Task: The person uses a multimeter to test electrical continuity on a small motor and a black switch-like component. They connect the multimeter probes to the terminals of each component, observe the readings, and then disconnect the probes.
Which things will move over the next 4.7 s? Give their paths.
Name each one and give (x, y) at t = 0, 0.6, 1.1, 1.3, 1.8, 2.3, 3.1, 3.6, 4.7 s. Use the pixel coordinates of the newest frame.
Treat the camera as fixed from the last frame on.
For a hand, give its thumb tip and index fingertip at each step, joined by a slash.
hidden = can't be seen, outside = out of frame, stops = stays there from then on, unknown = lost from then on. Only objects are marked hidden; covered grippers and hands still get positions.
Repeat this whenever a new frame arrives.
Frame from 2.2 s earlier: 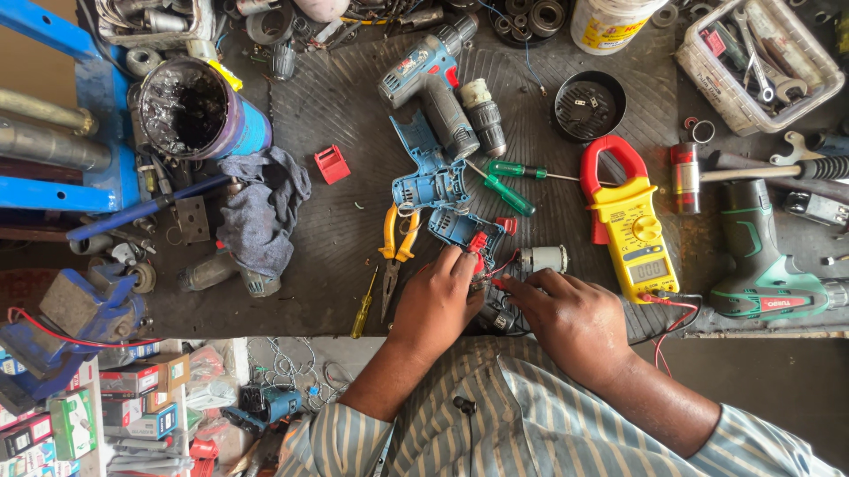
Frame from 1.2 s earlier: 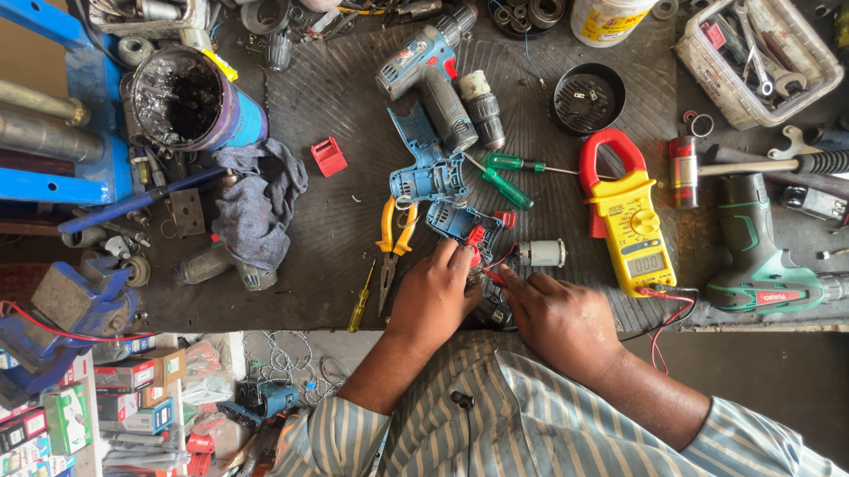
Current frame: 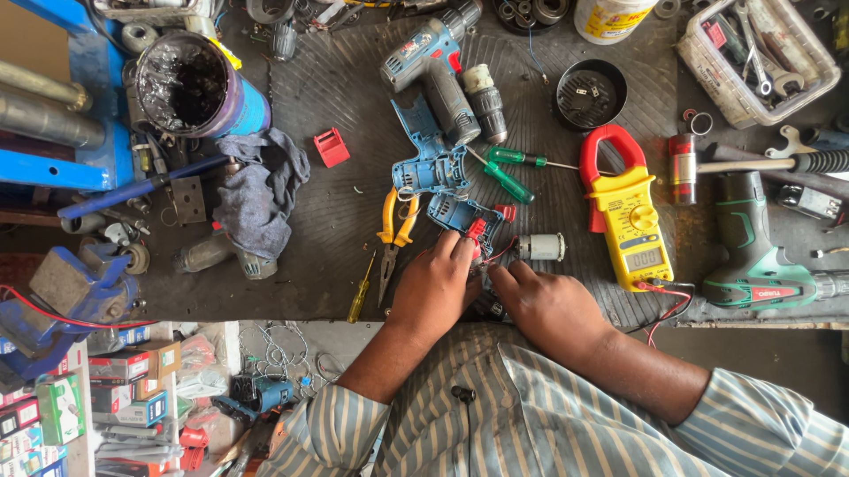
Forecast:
red test probe: hidden hidden (489, 274) (489, 275) (488, 271) (492, 276) (503, 268) hidden (506, 262)
left hand: (474, 279)/(470, 252) (476, 282)/(470, 254) (477, 284)/(471, 255) (478, 284)/(471, 254) (476, 282)/(468, 253) (476, 283)/(468, 254) (474, 283)/(468, 255) (475, 283)/(469, 257) (468, 277)/(449, 233)
right hand: (514, 300)/(501, 273) (500, 300)/(499, 273) (492, 298)/(499, 261) (492, 300)/(500, 264) (492, 298)/(501, 268) (492, 291)/(503, 283) (504, 286)/(500, 260) (496, 295)/(499, 277) (516, 279)/(510, 257)

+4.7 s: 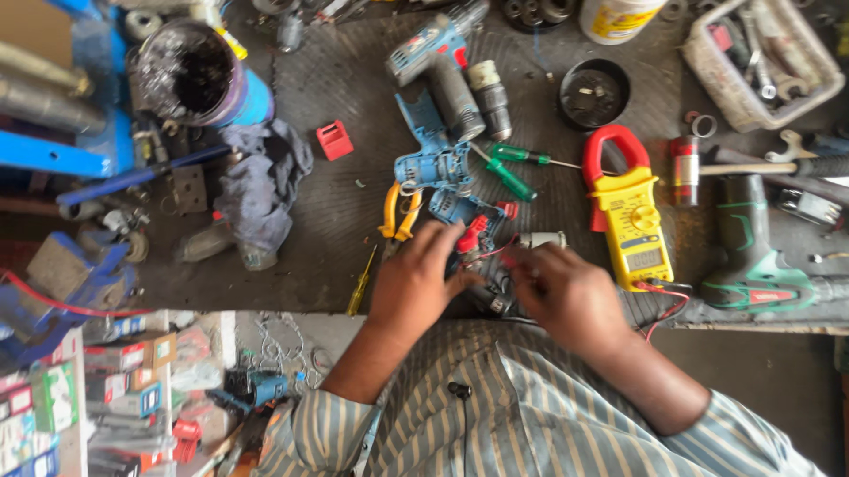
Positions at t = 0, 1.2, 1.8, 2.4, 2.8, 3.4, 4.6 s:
red test probe: (509, 258) (530, 258) stops
small silver motor with wired trigger switch: (540, 242) (540, 242) (540, 242) (540, 242) (548, 232) (542, 236) (508, 237)
left hand: (471, 271)/(453, 227) (470, 266)/(458, 272) (484, 265)/(477, 264) (463, 279)/(466, 261) (459, 266)/(447, 237) (454, 264)/(451, 233) (454, 257)/(431, 196)
right hand: (519, 275)/(514, 253) (483, 295)/(492, 266) (500, 289)/(505, 261) (542, 300)/(549, 288) (474, 288)/(495, 266) (490, 282)/(510, 262) (521, 247)/(497, 207)

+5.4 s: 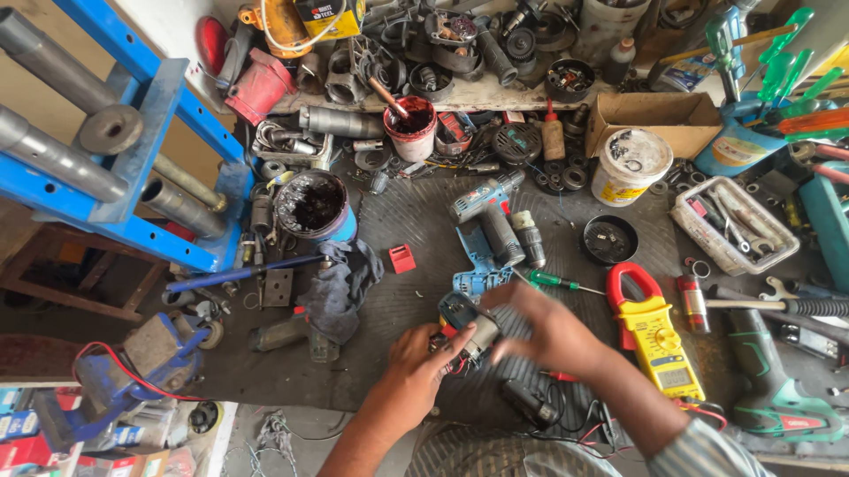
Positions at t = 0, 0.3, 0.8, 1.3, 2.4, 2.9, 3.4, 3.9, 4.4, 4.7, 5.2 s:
yellow and red clamp multimeter: (654, 337) (654, 337) (654, 337) (654, 337) (654, 337) (654, 337) (659, 327) (650, 331) (752, 287) (726, 290) (675, 315)
red test probe: (561, 376) (561, 376) (561, 376) (561, 376) (561, 376) (561, 376) (561, 376) (561, 376) (561, 376) (561, 376) (616, 332)
small silver motor with wired trigger switch: (479, 334) (438, 317) (344, 190) (420, 173) stops
blue drill housing half: (458, 313) (418, 298) (322, 185) (394, 175) (397, 182) stops
blue drill housing half: (482, 273) (487, 277) (434, 216) hidden (406, 205) stops
yellow-handled pliers: (451, 341) (451, 341) (451, 341) (451, 341) (397, 301) (384, 307) stops
blue and grey cordless drill: (488, 209) (488, 209) (488, 209) (488, 209) (488, 209) (488, 209) (488, 209) (488, 209) (487, 204) (487, 202) (465, 225)
black battery pack: (528, 401) (528, 401) (528, 401) (528, 401) (550, 359) (559, 351) (573, 351) stops
small red plastic slider: (552, 325) (552, 325) (552, 325) (552, 325) (552, 325) (546, 314) (411, 237) stops
left hand: (442, 366)/(472, 324) (413, 359)/(429, 309) (352, 258)/(336, 187) (417, 205)/(426, 150) (393, 336)/(409, 301) (539, 324)/(537, 307) (468, 262)/(459, 251) (433, 249)/(431, 236) (503, 230)/(445, 211) (514, 236)/(450, 198) (458, 254)/(432, 236)
right hand: (498, 343)/(492, 302) (509, 314)/(502, 289) (472, 262)/(467, 253) (421, 269)/(420, 251) (543, 375)/(551, 342) (557, 368)/(558, 334) (585, 359)/(609, 323) (624, 363)/(673, 316) (716, 315)/(779, 272) (707, 318)/(752, 271) (615, 361)/(614, 339)

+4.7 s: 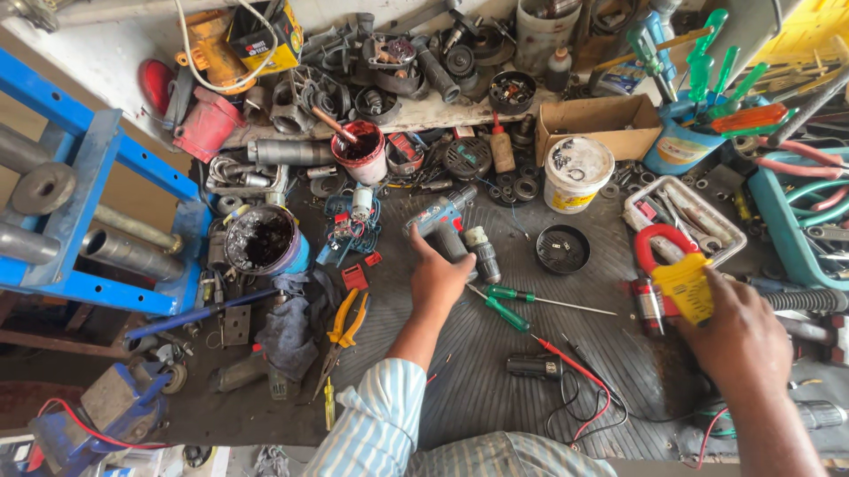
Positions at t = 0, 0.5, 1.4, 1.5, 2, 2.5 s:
yellow and red clamp multimeter: (685, 289) (634, 319) stops
red test probe: (550, 348) (557, 353) (531, 329) stops
blue and grey cordless drill: (440, 221) (422, 245) (457, 349) stops
black battery pack: (533, 366) (533, 366) (533, 366) (535, 360) (441, 305) (383, 375)
left hand: (475, 250)/(408, 217) (419, 274)/(396, 257) (461, 417)/(434, 362) (470, 402)/(440, 354) (466, 311)/(445, 290) (407, 376)/(391, 354)
right hand: (672, 317)/(710, 266) (582, 370)/(579, 347) (551, 391)/(546, 351) (550, 385)/(548, 344) (536, 414)/(533, 379) (553, 382)/(561, 373)

